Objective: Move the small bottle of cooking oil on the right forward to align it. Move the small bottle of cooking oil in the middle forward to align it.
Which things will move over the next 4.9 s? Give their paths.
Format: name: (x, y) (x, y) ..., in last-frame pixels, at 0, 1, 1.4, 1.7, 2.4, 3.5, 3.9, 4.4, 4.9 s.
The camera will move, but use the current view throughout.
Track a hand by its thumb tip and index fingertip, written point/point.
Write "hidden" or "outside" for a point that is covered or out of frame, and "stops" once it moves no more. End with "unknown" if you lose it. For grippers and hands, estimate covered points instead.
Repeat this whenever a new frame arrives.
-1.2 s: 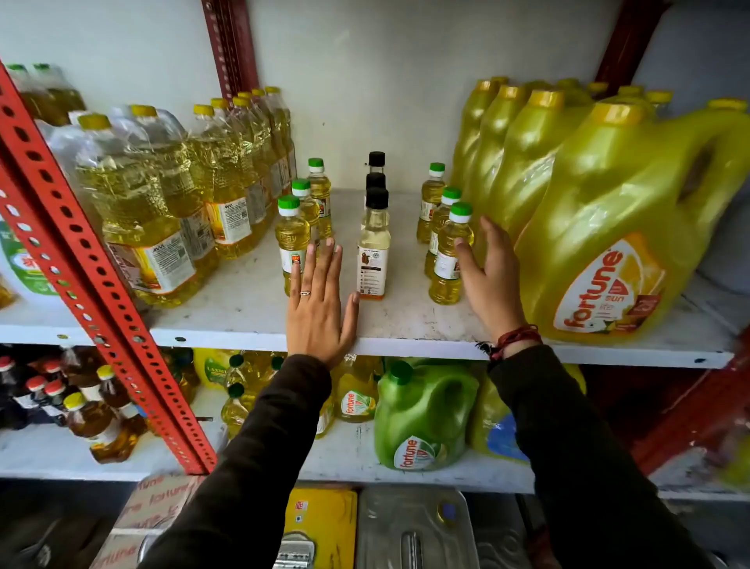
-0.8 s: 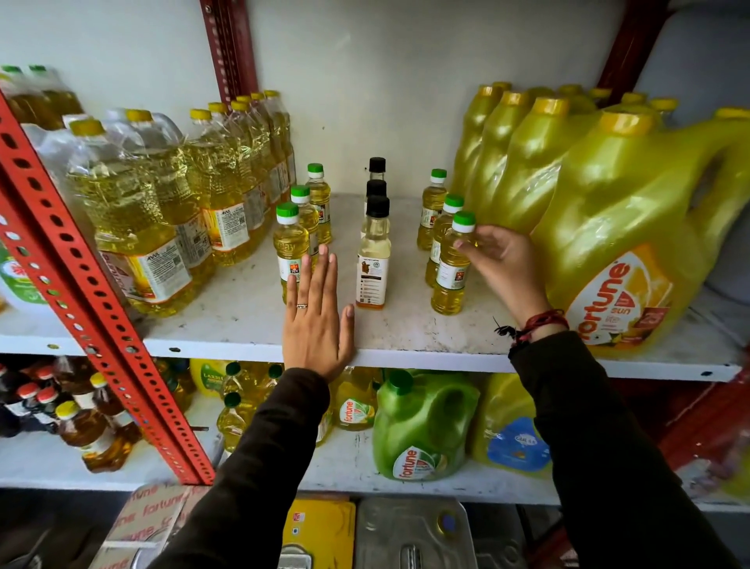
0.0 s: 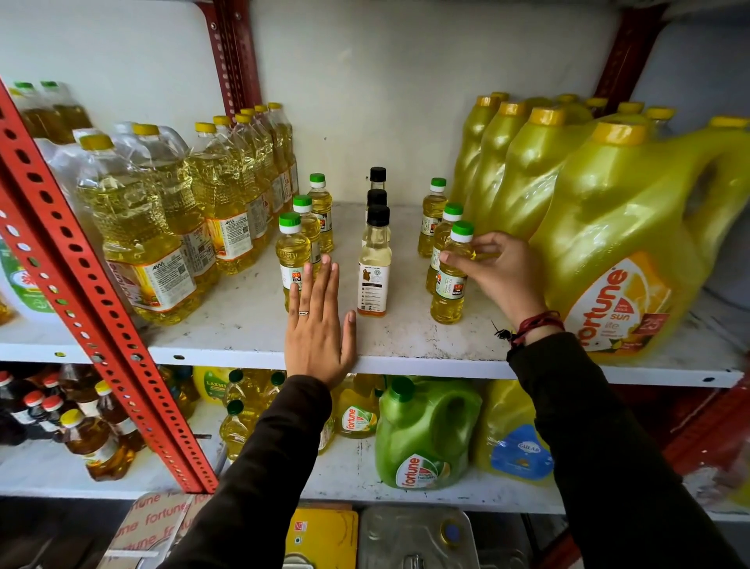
small green-capped oil bottle: (451, 276) (466, 304) (466, 305) (468, 296) stops
small black-capped oil bottle: (374, 265) (374, 265) (374, 265) (374, 265) (372, 265) (367, 276) (365, 298) (363, 298) (356, 282)
left hand: (350, 307)/(327, 263) (349, 308)/(325, 264) (349, 308)/(325, 263) (348, 308)/(325, 264) (334, 308)/(312, 264) (334, 309)/(314, 265) (334, 310)/(314, 265) (335, 310)/(315, 266) (319, 313)/(300, 269)
right hand: (441, 255)/(465, 244) (455, 281)/(472, 272) (454, 283)/(474, 270) (464, 266)/(501, 237) (371, 250)/(375, 239) (364, 250)/(371, 253) (363, 271)/(373, 272) (362, 273)/(371, 269) (356, 265)/(389, 236)

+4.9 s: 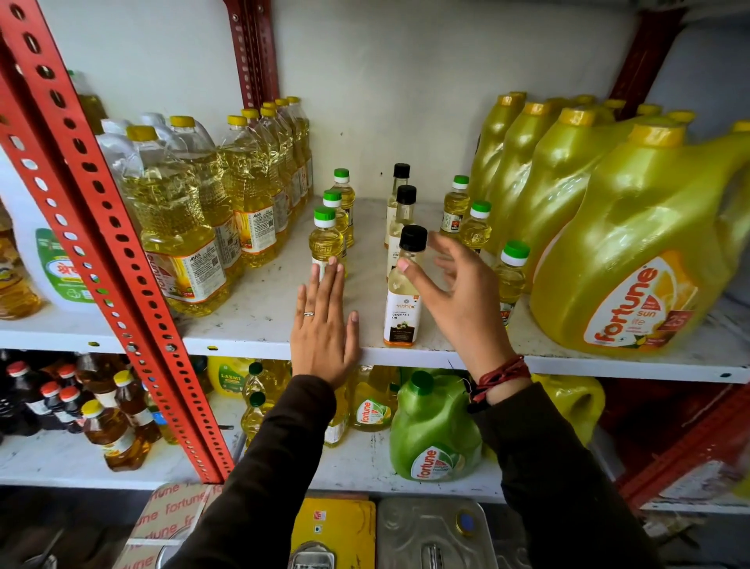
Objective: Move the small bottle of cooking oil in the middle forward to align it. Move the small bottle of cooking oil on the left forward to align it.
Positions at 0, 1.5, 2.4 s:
small green-capped oil bottle: (326, 249) (321, 266) (308, 289)
left hand: (352, 307)/(333, 264) (284, 300)/(263, 256) (283, 299)/(264, 256)
right hand: (400, 260)/(427, 232) (313, 240)/(320, 230) (297, 253)/(307, 251)

